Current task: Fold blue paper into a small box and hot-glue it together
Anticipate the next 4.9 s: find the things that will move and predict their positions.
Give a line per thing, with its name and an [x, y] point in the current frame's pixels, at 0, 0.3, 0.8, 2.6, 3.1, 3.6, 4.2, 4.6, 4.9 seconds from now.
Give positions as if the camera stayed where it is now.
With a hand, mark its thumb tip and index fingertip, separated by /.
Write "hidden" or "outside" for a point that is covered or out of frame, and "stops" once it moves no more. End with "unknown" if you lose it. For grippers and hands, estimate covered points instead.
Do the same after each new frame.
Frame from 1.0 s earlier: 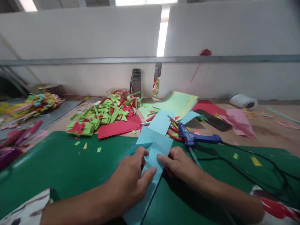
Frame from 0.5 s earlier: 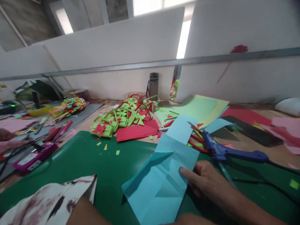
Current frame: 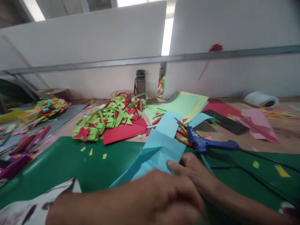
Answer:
creased light blue paper: [155, 157] [155, 172] [186, 208] [170, 203] [173, 204] [176, 209] [177, 210] [178, 212] [179, 213]
left hand: [177, 186]/[179, 186] [153, 133]/[155, 123] [162, 165]/[160, 162] [163, 162]/[161, 165] [163, 163]/[160, 165] [161, 168]/[153, 169] [160, 171]/[154, 171] [161, 171]/[155, 172] [162, 172]/[156, 171]
right hand: [167, 163]/[177, 177] [172, 158]/[177, 169] [170, 165]/[181, 172] [170, 187]/[175, 186] [175, 179]/[173, 178] [171, 171]/[174, 179] [171, 170]/[175, 178] [172, 167]/[175, 175] [172, 168]/[174, 174]

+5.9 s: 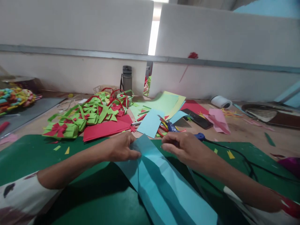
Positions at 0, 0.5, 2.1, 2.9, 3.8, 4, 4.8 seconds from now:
creased light blue paper: [162, 184] [157, 183] [141, 188] [140, 184] [140, 189] [141, 188] [141, 183]
left hand: [139, 156]/[132, 159] [143, 154]/[138, 159] [138, 157]/[143, 158] [139, 159]/[139, 160] [143, 161]/[141, 159] [144, 163]/[142, 160] [145, 163]/[142, 160]
right hand: [164, 144]/[165, 151] [160, 157]/[171, 162] [156, 162]/[151, 148] [156, 167]/[150, 168] [157, 167]/[153, 173] [157, 167]/[154, 175] [160, 171]/[161, 179]

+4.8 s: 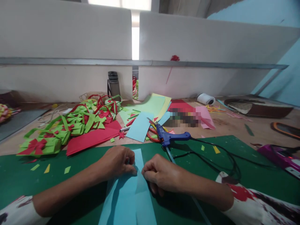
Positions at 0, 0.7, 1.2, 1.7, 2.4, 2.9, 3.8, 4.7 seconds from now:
creased light blue paper: [129, 193] [131, 183] [131, 183] [130, 182] [130, 183] [139, 180] [148, 169] [146, 171]
left hand: [133, 169]/[131, 167] [131, 168]/[130, 168] [131, 169]/[132, 168] [131, 167]/[132, 169] [131, 168]/[132, 168] [136, 168]/[137, 169] unknown
right hand: [148, 177]/[149, 186] [150, 180]/[152, 188] [151, 179]/[153, 189] [149, 177]/[152, 186] [149, 178]/[149, 186] [153, 176]/[152, 183] [154, 183]/[155, 182] [154, 182]/[153, 180]

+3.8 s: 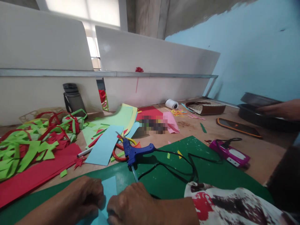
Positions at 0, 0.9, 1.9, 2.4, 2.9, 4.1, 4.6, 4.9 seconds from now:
creased light blue paper: [106, 203] [104, 207] outside outside [85, 218] [84, 218] [96, 205] [101, 200]
right hand: [112, 222]/[115, 218] [112, 220]/[113, 216] outside [108, 222]/outside [108, 219]/[109, 218] outside/[111, 224] [138, 166]/[136, 170] [132, 180]/[133, 183]

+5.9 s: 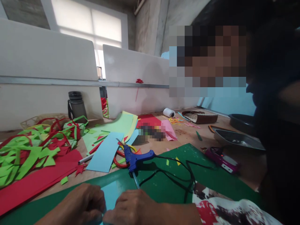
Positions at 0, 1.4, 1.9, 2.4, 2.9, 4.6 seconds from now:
creased light blue paper: [109, 200] [109, 201] [108, 201] [108, 201] [108, 200] [112, 210]
left hand: [100, 215]/[100, 218] [95, 217]/[98, 218] [92, 215]/[95, 218] [91, 216]/[96, 218] [90, 216]/[98, 217] [101, 204]/[106, 208]
right hand: outside/[110, 224] [114, 224]/[110, 221] outside/[109, 222] outside/[108, 221] [112, 224]/[110, 222] [130, 203]/[122, 197]

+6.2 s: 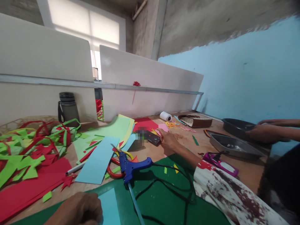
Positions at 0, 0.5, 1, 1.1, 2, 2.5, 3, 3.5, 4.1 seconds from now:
creased light blue paper: [109, 209] [109, 210] [109, 210] [109, 211] [109, 210] [109, 214] [109, 218] outside outside
black smartphone: [149, 136] [150, 137] [149, 136] [149, 136] [148, 138] [147, 136] [149, 140] [146, 150] [146, 150]
right hand: [157, 138]/[157, 133] [156, 138]/[156, 133] [155, 138]/[155, 133] [155, 138]/[154, 133] [157, 138]/[157, 134] [147, 146]/[154, 131] [153, 150]/[155, 132] [157, 150]/[158, 130] outside

